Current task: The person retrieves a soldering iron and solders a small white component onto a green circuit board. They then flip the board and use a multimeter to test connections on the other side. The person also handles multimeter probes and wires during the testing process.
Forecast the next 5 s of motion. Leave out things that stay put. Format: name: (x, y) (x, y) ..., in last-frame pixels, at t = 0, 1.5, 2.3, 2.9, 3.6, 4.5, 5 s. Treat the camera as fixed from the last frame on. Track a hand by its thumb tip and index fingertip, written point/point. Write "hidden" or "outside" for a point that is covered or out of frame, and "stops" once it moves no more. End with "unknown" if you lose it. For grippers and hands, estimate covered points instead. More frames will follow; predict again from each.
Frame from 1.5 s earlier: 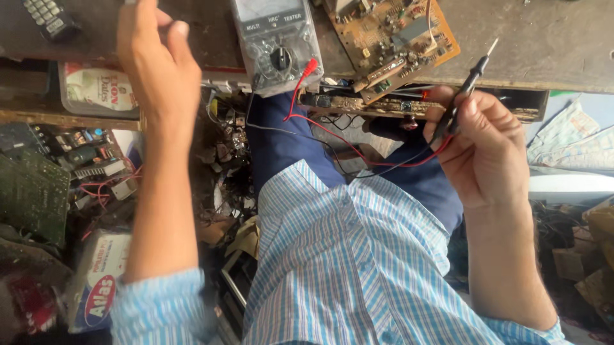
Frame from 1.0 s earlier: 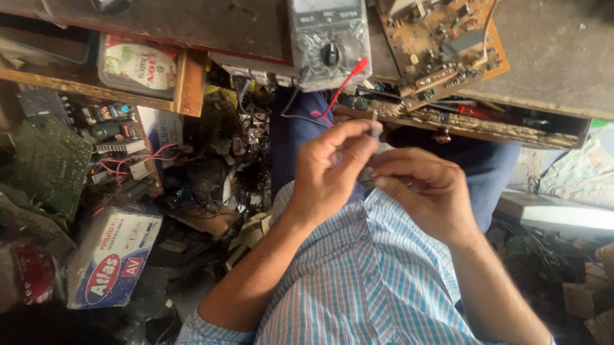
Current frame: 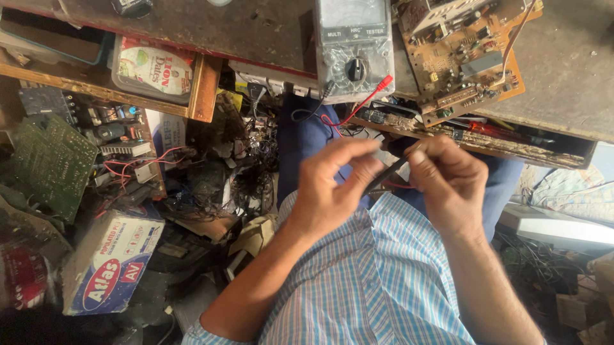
black test probe: (386, 174) (420, 159) (416, 156) (404, 156) (395, 153) (385, 150) (438, 200)
red test lead with probe: (343, 134) (417, 185) (417, 185) (402, 191) (366, 150) (410, 194) (415, 210)
left hand: (379, 163)/(379, 145) (405, 193)/(390, 153) (389, 175)/(387, 175) (390, 166)/(389, 158) (380, 165)/(382, 162) (390, 166)/(390, 161) (431, 218)/(433, 211)
right hand: (416, 154)/(414, 157) (471, 130)/(462, 132) (476, 131)/(468, 133) (432, 143)/(433, 141) (421, 147)/(430, 134) (448, 196)/(445, 184) unknown

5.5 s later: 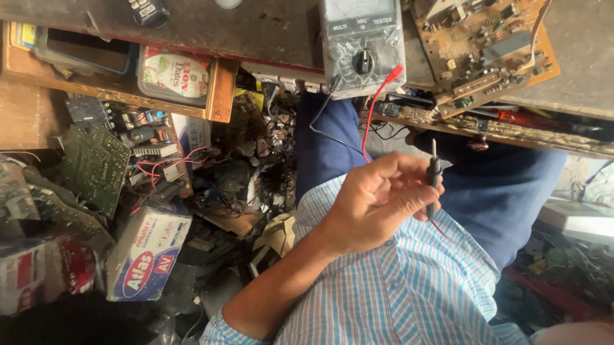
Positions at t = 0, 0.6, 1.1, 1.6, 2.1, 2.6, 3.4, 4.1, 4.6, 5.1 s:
grey analog multimeter: (363, 43) (363, 43) (363, 43) (363, 43) (363, 43) (363, 43) (354, 29) outside outside outside
black test probe: (434, 180) (418, 160) (493, 173) (505, 178) (463, 167) (533, 152) (416, 45) hidden hidden hidden
red test lead with probe: (436, 228) (369, 140) (413, 181) (405, 208) (370, 148) (397, 177) (381, 63) (304, 83) (239, 100) (239, 100)
tiny electronic component: hidden hidden hidden hidden hidden (503, 182) (575, 206) (541, 197) (459, 174) (466, 174)
left hand: (429, 196)/(430, 186) (408, 169)/(406, 153) (262, 7)/outside (343, 66)/(346, 67) (430, 189)/(428, 172) (463, 251)/(470, 185) (399, 87)/(375, 13) unknown
right hand: (576, 229)/(597, 215) (414, 189)/(419, 176) (464, 192)/(472, 180) (473, 194)/(490, 171) (446, 198)/(446, 180) (503, 189)/(499, 185) (582, 216)/(571, 218) (549, 202)/(544, 205) (469, 178)/(466, 177) (475, 177)/(469, 176)

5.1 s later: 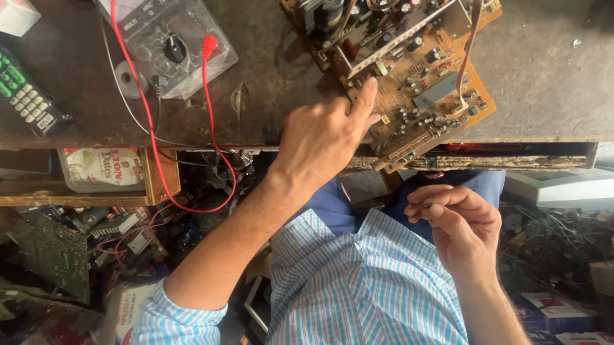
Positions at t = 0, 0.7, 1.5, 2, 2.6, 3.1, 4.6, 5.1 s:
tiny electronic component: (427, 205) (447, 200) (390, 175) (389, 171) hidden hidden hidden hidden
worn wooden tool drawer: (451, 160) (451, 160) (451, 160) (451, 160) (482, 155) (479, 155) (468, 167) hidden
left hand: (374, 119)/(368, 79) (327, 120)/(304, 132) (383, 181)/(382, 172) (384, 175)/(380, 171) (369, 122)/(371, 119) (369, 121)/(370, 119) (330, 105)/(313, 124) (343, 101)/(321, 113)
right hand: (436, 207)/(430, 207) (458, 201)/(452, 201) (405, 174)/(391, 169) (405, 174)/(392, 173) (456, 151)/(447, 151) (477, 147)/(467, 150) (493, 180)/(501, 190) (495, 118)/(504, 124)

